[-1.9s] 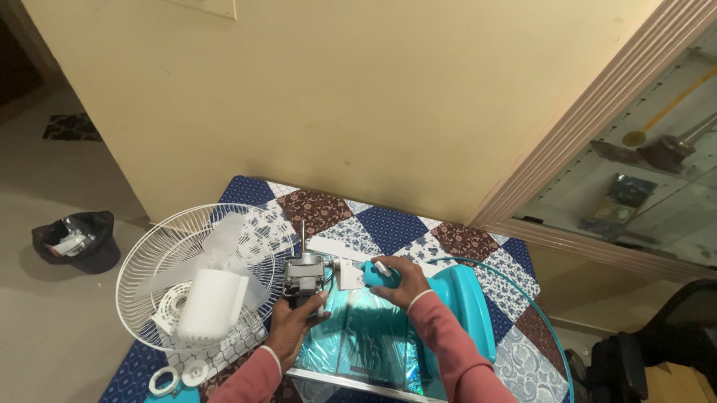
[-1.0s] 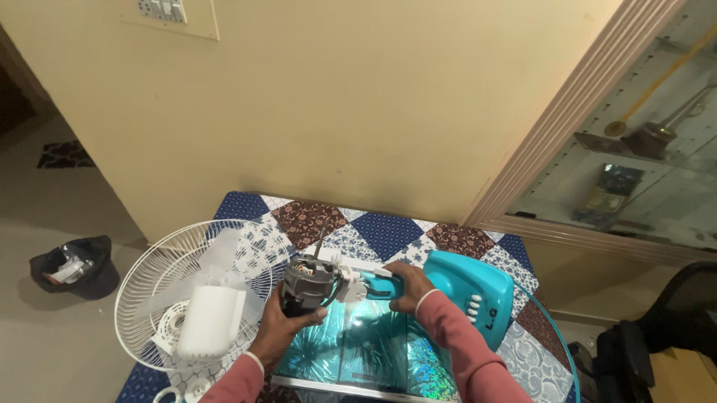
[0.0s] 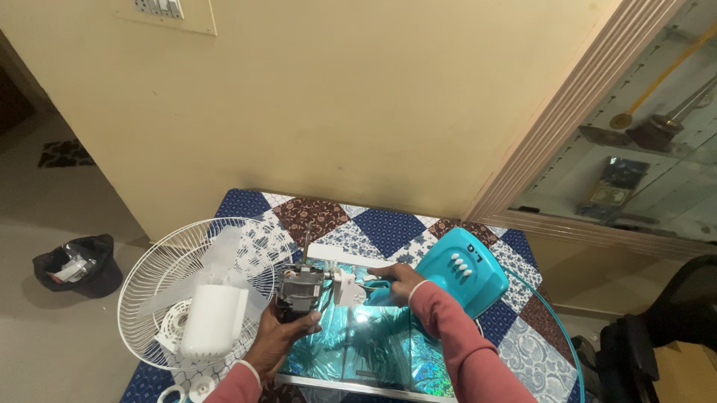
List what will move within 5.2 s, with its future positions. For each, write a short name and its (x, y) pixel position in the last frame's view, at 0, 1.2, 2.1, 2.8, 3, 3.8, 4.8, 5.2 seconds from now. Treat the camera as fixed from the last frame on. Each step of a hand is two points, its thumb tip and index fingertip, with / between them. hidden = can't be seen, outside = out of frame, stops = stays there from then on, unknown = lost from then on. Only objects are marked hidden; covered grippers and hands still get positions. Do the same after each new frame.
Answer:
grey fan motor with white pivot bracket: (301, 290) (301, 296) (310, 309) (309, 317) stops
teal fan base with neck: (448, 276) (448, 289) (449, 299) (443, 292) (441, 294) (444, 307) stops
left hand: (317, 316)/(304, 294) (311, 328)/(302, 288) (324, 337)/(313, 304) (326, 342)/(319, 328) (329, 341)/(324, 330) (323, 329)/(325, 334) (321, 326)/(327, 339) (320, 310)/(320, 327)
right hand: (380, 300)/(371, 273) (362, 311)/(358, 279) (378, 315)/(367, 271) (367, 330)/(363, 294) (370, 336)/(366, 302) (359, 344)/(362, 305) (344, 325)/(339, 313) (349, 325)/(336, 312)

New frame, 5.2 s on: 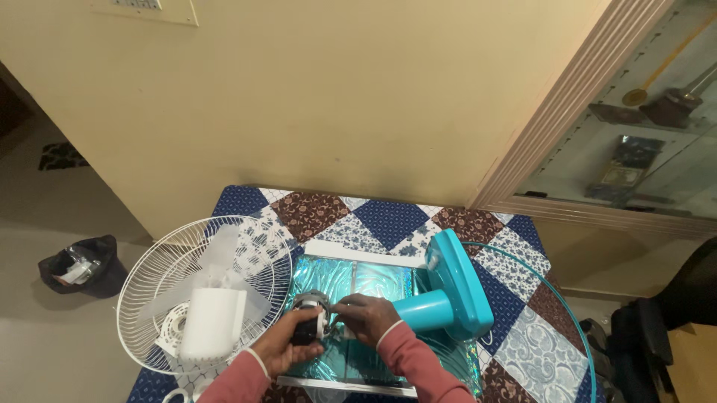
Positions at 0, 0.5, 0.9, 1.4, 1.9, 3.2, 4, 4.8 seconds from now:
grey fan motor with white pivot bracket: (310, 315) (312, 314) (313, 311) (313, 296) (310, 292) (300, 302) stops
teal fan base with neck: (445, 300) (448, 299) (447, 298) (449, 285) (448, 290) (448, 297) stops
left hand: (316, 308)/(317, 324) (313, 307)/(320, 325) (319, 313)/(323, 329) (315, 311)/(319, 324) (307, 300)/(312, 316) (299, 307)/(311, 322) (307, 311)/(311, 318) (305, 305)/(314, 324)
right hand: (346, 322)/(332, 309) (338, 340)/(334, 314) (353, 338)/(356, 284) (363, 323)/(360, 286) (365, 329)/(355, 278) (335, 331)/(332, 292) (350, 312)/(341, 280) (340, 324)/(329, 284)

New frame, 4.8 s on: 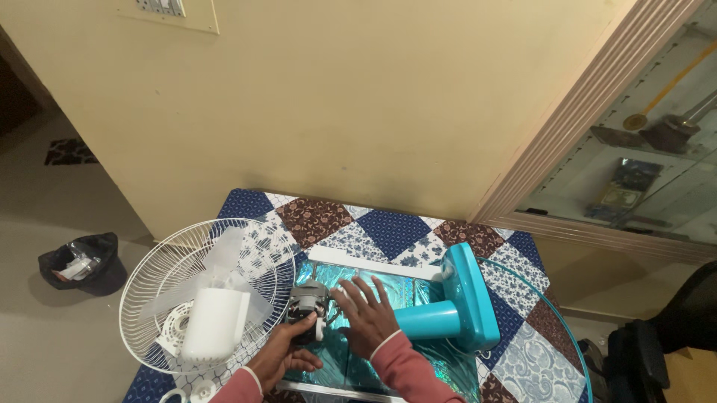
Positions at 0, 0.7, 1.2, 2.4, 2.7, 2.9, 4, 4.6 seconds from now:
grey fan motor with white pivot bracket: (307, 308) (311, 308) (311, 308) (312, 306) (313, 307) (315, 309) (311, 323) (313, 328)
left hand: (310, 313)/(317, 332) (310, 317)/(319, 335) (311, 317)/(319, 337) (310, 314)/(318, 340) (307, 313)/(319, 337) (308, 312)/(320, 339) (313, 332)/(316, 355) (312, 337)/(316, 359)
right hand: (343, 333)/(334, 292) (334, 327)/(336, 312) (334, 327)/(333, 310) (334, 325)/(337, 309) (338, 334)/(335, 305) (337, 335)/(332, 313) (387, 353)/(384, 338) (388, 350)/(384, 337)

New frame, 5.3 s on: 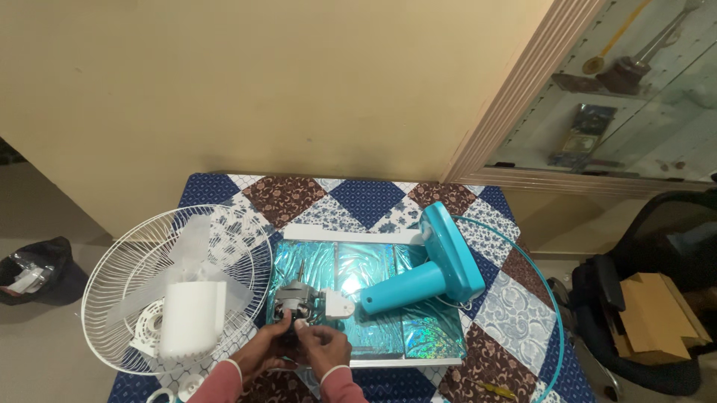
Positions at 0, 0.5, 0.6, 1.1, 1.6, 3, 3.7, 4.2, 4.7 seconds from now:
grey fan motor with white pivot bracket: (296, 305) (293, 305) (294, 304) (301, 312) (308, 309) (304, 306) (300, 303) (305, 289) (308, 285)
left hand: (286, 308)/(308, 338) (288, 311)/(302, 334) (291, 311)/(301, 335) (302, 335)/(306, 340) (309, 334)/(309, 327) (314, 317)/(306, 337) (303, 315)/(306, 334) (307, 310)/(314, 312) (308, 305)/(318, 312)
right hand: (300, 325)/(306, 337) (300, 326)/(302, 328) (301, 328)/(304, 330) (309, 347)/(313, 335) (321, 334)/(315, 333) (333, 342)/(335, 339) (315, 331)/(313, 329) (326, 314)/(322, 314) (334, 303)/(332, 304)

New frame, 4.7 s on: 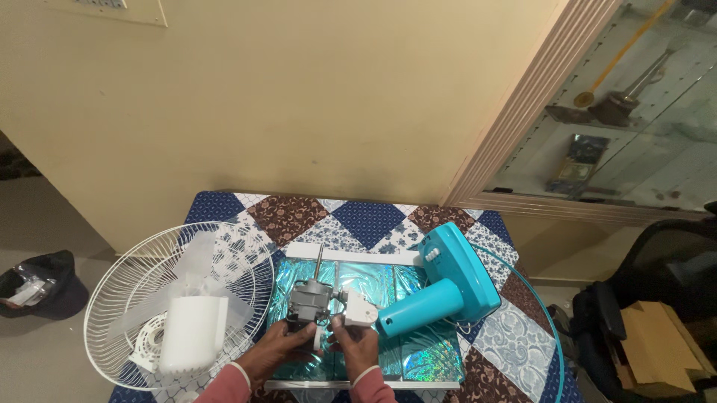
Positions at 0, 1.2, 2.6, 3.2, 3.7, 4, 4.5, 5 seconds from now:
left hand: (311, 323)/(319, 331) (305, 298)/(315, 319) (307, 296)/(311, 323) (305, 295)/(313, 316) (309, 304)/(313, 333) (306, 294)/(309, 321) (302, 290)/(305, 318) (307, 291)/(305, 318)
right hand: (336, 321)/(333, 323) (333, 315)/(339, 317) (323, 313)/(328, 289) (330, 318)/(332, 296) (340, 295)/(347, 292) (335, 298)/(342, 283) (331, 307)/(322, 301) (313, 322)/(328, 298)

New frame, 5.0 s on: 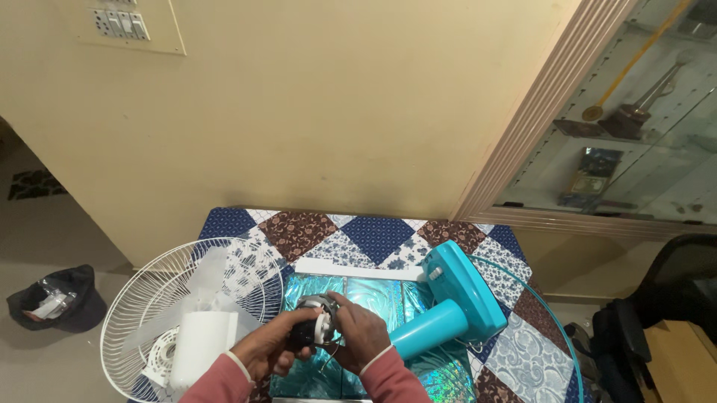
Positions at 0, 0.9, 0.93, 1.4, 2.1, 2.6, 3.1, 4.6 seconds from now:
grey fan motor with white pivot bracket: (315, 318) (312, 311) (312, 310) (308, 312) (309, 312) (305, 304) (306, 306) (314, 319)
left hand: (315, 307)/(313, 334) (324, 297)/(322, 306) (323, 297)/(321, 306) (320, 306)/(316, 297) (326, 320)/(317, 290) (319, 309)/(309, 285) (320, 310)/(312, 288) (331, 329)/(322, 297)
right hand: (320, 338)/(334, 314) (326, 337)/(330, 292) (326, 335)/(331, 293) (339, 310)/(341, 296) (340, 307)/(338, 287) (342, 351)/(339, 300) (344, 346)/(343, 296) (369, 300)/(375, 302)

